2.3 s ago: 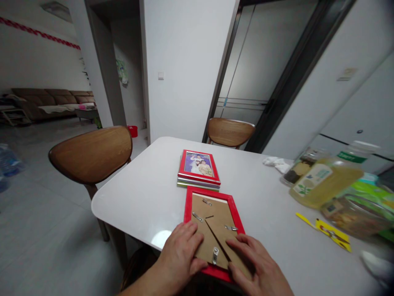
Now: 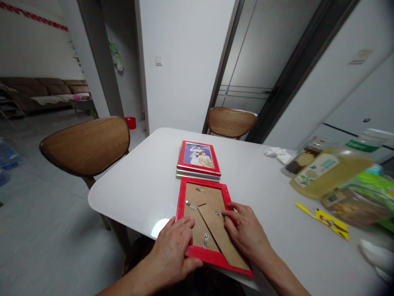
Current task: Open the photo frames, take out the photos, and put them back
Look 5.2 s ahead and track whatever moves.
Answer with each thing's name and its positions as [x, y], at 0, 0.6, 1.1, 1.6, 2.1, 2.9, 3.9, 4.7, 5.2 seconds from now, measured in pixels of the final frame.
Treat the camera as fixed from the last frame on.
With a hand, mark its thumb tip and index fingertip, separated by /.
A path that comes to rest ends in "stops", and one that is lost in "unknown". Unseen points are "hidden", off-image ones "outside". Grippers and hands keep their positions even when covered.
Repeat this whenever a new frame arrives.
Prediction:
red frame with photo of couple in red dress and dark suit: [208, 220] [205, 219] [206, 220] [208, 221] [232, 213] [266, 217] [261, 203] stops
brown backing board with metal clips: [208, 219] [206, 217] [206, 219] [207, 219] [227, 211] hidden hidden hidden hidden
red frame for purple wedding photo: [199, 157] [199, 157] [199, 157] [199, 157] [199, 157] [199, 157] [198, 155] [213, 190] [195, 220]
left hand: [201, 267]/[196, 242] [202, 267]/[196, 242] [201, 269]/[196, 240] [199, 269]/[196, 238] [214, 271]/[207, 248] [254, 258]/[242, 207] [194, 176]/[189, 163] [210, 231]/[205, 194] [212, 261]/[212, 225]
right hand: [226, 215]/[219, 213] [188, 204]/[184, 209] [198, 185]/[199, 189] [211, 184]/[211, 187] [219, 219]/[208, 215] [283, 211]/[282, 201] [207, 174]/[207, 164] [235, 182]/[230, 169] [216, 210]/[221, 194]

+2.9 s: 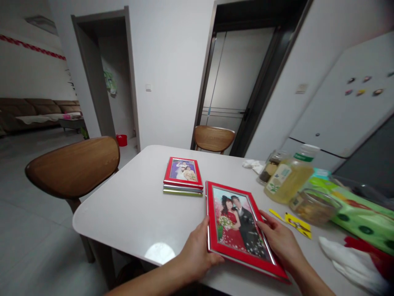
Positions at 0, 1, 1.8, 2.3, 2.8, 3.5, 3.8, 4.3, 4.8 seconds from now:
red frame with photo of couple in red dress and dark suit: [240, 224] [239, 213] stops
red frame for purple wedding photo: [183, 171] [182, 171] [190, 201] [179, 233] [183, 231] [182, 231] [182, 232] [180, 231] [178, 230]
left hand: [228, 262]/[217, 215] [178, 191]/[174, 178] [184, 237]/[181, 205] [193, 271]/[193, 235] [167, 234]/[165, 209] [165, 232]/[163, 210] [164, 231]/[163, 209] [161, 230]/[162, 209] [161, 230]/[163, 214]
right hand: [255, 218]/[256, 209] [191, 188]/[190, 178] [205, 193]/[205, 182] [197, 221]/[203, 206] [199, 225]/[196, 216] [180, 207]/[179, 204] [177, 204]/[175, 201] [165, 215]/[165, 219] [180, 253]/[170, 249]

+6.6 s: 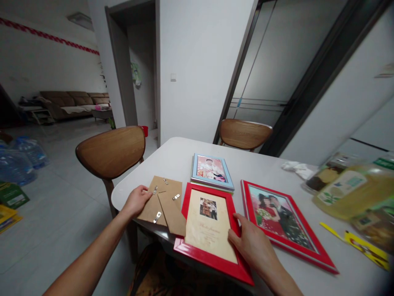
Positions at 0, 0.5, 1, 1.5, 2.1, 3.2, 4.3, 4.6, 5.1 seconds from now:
red frame for purple wedding photo: [211, 227] [220, 229] [217, 228] stops
brown backing board with metal clips: [163, 202] [157, 203] [157, 203] [157, 203] [157, 203] [157, 203] [157, 203] [158, 206] [182, 210]
purple wedding photo with cream paper backing: [210, 223] [217, 221] [188, 201] [182, 214] [181, 209] [220, 227] [213, 223] stops
left hand: [153, 192]/[151, 192] [207, 234]/[203, 204] [181, 211]/[184, 192] [160, 221]/[162, 208] [201, 236]/[193, 209] [201, 227]/[205, 204] [182, 239]/[183, 210] [147, 232]/[153, 207] [176, 242]/[176, 211]
right hand: [233, 228]/[235, 214] [238, 222]/[244, 206] [238, 221]/[243, 208] [236, 227]/[237, 218] [196, 211]/[198, 194] [233, 216]/[234, 205] [223, 213]/[223, 206] [167, 227]/[170, 215] [201, 237]/[194, 215]

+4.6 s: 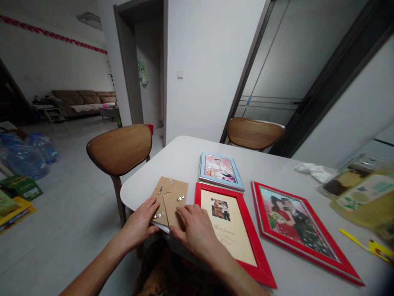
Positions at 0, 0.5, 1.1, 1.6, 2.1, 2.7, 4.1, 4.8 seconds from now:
brown backing board with metal clips: [169, 203] [196, 209] [226, 222] [226, 221] [226, 223] [225, 221] [224, 224] [229, 223]
left hand: [155, 228]/[162, 204] [185, 240]/[186, 209] [213, 245]/[213, 233] [216, 269]/[211, 243] [216, 270]/[210, 241] [216, 272]/[210, 241] [216, 271]/[209, 242] [226, 269]/[226, 245]
right hand: [176, 224]/[179, 213] [212, 237]/[205, 214] [242, 252]/[234, 233] [226, 260]/[216, 246] [237, 225]/[233, 215] [229, 217]/[223, 210] [217, 190]/[220, 194] [265, 219]/[258, 212]

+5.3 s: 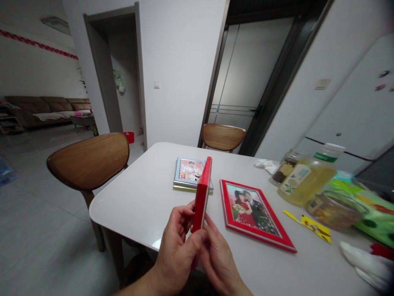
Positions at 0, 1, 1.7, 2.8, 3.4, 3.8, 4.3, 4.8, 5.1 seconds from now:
red frame for purple wedding photo: [202, 201] [253, 209] [248, 196] stops
purple wedding photo with cream paper backing: hidden [253, 208] [248, 195] stops
light blue photo frame: [191, 172] [191, 172] [191, 172] [192, 174] [193, 181] [193, 180] [191, 177] [181, 177] [188, 175]
left hand: [202, 228]/[194, 212] [231, 235]/[232, 212] [224, 210]/[229, 199] [177, 194]/[173, 181] [173, 189]/[170, 182] [174, 189]/[174, 184] [177, 191]/[173, 182] [165, 182]/[160, 176] [174, 185]/[170, 173]
right hand: [205, 218]/[201, 206] [275, 215]/[274, 211] [273, 207]/[274, 205] [188, 193]/[186, 183] [189, 199]/[184, 191] [191, 198]/[186, 189] [203, 188]/[204, 182] [194, 191]/[195, 185] [191, 182]/[190, 175]

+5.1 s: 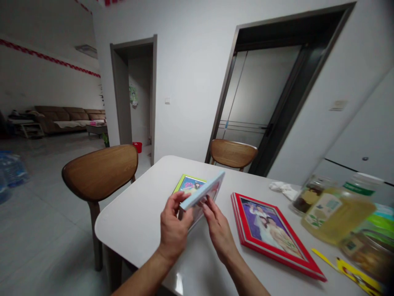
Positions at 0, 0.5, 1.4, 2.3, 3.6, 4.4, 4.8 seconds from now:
light blue photo frame: [202, 197] [197, 250] stops
left hand: [189, 209]/[184, 194] outside/[234, 291] [180, 256]/[180, 229] [178, 253]/[179, 229] [171, 255]/[177, 227] stops
right hand: [206, 206]/[203, 196] [222, 252]/[226, 235] [218, 244]/[220, 233] [216, 237]/[214, 230] [187, 236]/[183, 231] [195, 217]/[192, 217] [207, 227]/[201, 218]

